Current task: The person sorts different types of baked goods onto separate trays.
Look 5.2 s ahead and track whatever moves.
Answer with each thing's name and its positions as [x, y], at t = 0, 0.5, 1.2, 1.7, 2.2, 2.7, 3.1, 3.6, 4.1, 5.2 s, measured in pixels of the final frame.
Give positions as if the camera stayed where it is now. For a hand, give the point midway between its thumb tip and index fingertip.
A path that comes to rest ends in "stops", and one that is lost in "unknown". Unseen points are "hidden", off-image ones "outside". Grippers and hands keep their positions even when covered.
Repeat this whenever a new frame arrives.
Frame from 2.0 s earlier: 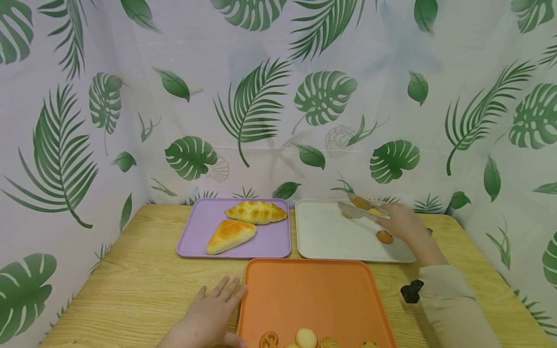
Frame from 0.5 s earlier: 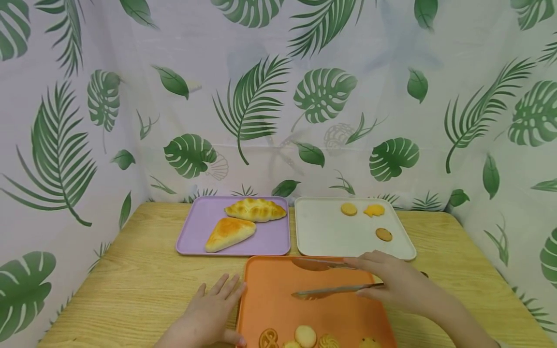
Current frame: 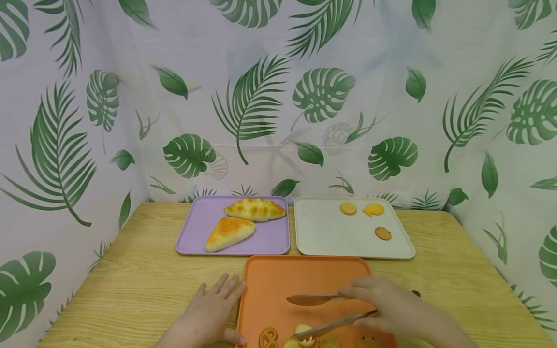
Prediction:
metal tongs: [346, 307] [345, 298] [341, 297] [343, 291] [355, 266] [373, 241] [384, 231] [387, 233] stops
plain pale round cookie: [305, 333] [302, 318] [302, 307] [302, 298] [311, 270] [331, 238] [349, 226] [357, 231] [357, 232] [360, 228]
right hand: [348, 298] [346, 289] [343, 288] [344, 283] [353, 262] [372, 237] [384, 227] [389, 230] stops

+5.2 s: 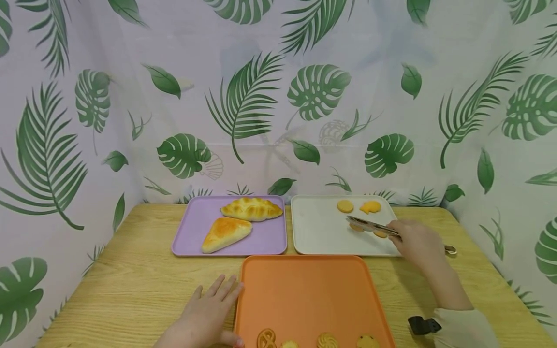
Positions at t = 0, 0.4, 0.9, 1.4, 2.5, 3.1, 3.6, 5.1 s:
metal tongs: [386, 230] [384, 233] [385, 235] [385, 234] [353, 254] [326, 300] [323, 305] [327, 284]
small speckled cookie: [290, 345] [290, 345] [290, 345] [290, 345] [290, 345] [290, 345] [288, 339] [292, 298]
right hand: [387, 231] [385, 232] [385, 233] [384, 231] [354, 249] [334, 290] [330, 295] [334, 275]

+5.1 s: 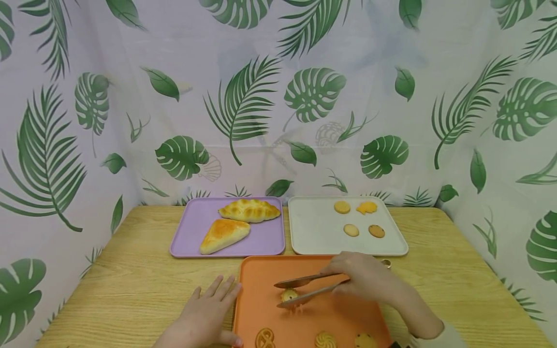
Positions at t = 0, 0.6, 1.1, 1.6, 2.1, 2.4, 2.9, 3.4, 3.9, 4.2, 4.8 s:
metal tongs: [324, 283] [349, 245] [357, 224] [353, 213] [348, 208] [347, 208] [352, 205] [360, 218] [356, 249] [340, 275] [311, 308]
small speckled cookie: [290, 297] [308, 247] [322, 222] [323, 213] [322, 208] stops
right hand: [331, 274] [351, 242] [359, 222] [355, 210] [350, 206] [349, 206] [355, 204] [363, 217] [354, 246] [339, 267] [315, 297]

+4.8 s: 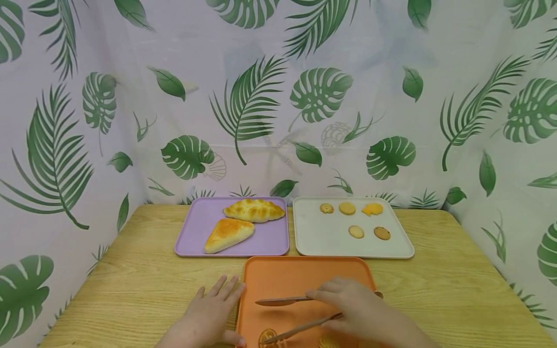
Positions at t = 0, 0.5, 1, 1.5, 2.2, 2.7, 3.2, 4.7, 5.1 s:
metal tongs: [315, 310] [316, 302] [321, 292] [318, 297] [329, 279] [347, 248] [356, 230] [367, 226] [372, 227]
pretzel-shaped cookie: [268, 338] [272, 329] [280, 309] [280, 306] [291, 285] [308, 249] [323, 228] [331, 230] [331, 230]
right hand: [319, 299] [319, 292] [322, 285] [321, 288] [331, 271] [348, 244] [359, 228] [371, 224] [373, 226]

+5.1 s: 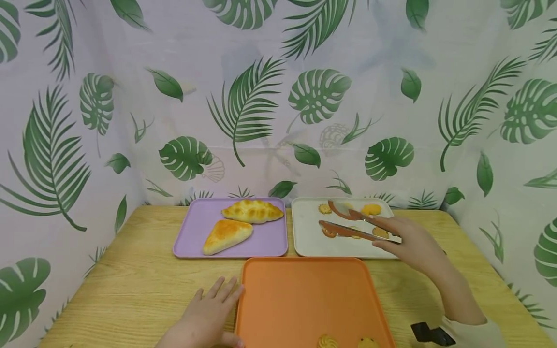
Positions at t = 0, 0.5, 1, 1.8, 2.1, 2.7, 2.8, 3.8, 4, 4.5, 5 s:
metal tongs: [371, 227] [368, 258] [370, 293] [358, 301] [352, 291] [350, 297] [349, 295] [352, 252] [353, 241] [349, 252] [347, 254]
swirl butter cookie: [327, 342] [327, 342] [327, 342] [318, 329] [313, 317] [312, 316] [311, 314] [311, 267] stops
right hand: [371, 226] [368, 253] [372, 281] [359, 290] [355, 283] [352, 287] [352, 286] [354, 246] [355, 238] [349, 246] [347, 249]

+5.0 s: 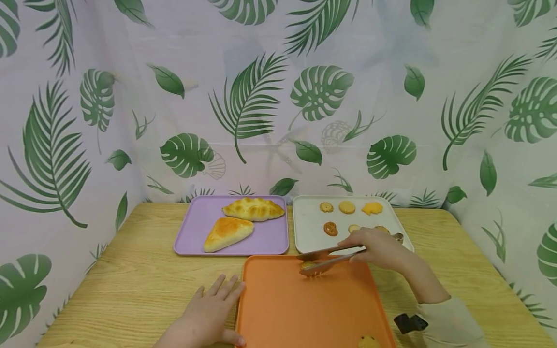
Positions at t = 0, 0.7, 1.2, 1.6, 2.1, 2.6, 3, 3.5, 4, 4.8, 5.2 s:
metal tongs: [348, 252] [348, 240] [344, 217] [340, 213] [337, 204] [332, 201] [343, 204] [361, 218] [389, 249] [420, 318] [410, 314]
swirl butter cookie: [310, 268] [311, 253] [308, 228] [309, 222] [308, 212] [305, 207] stops
right hand: [348, 247] [350, 236] [347, 217] [343, 211] [340, 203] [337, 200] [345, 201] [363, 216] [387, 245] [409, 306] [404, 302]

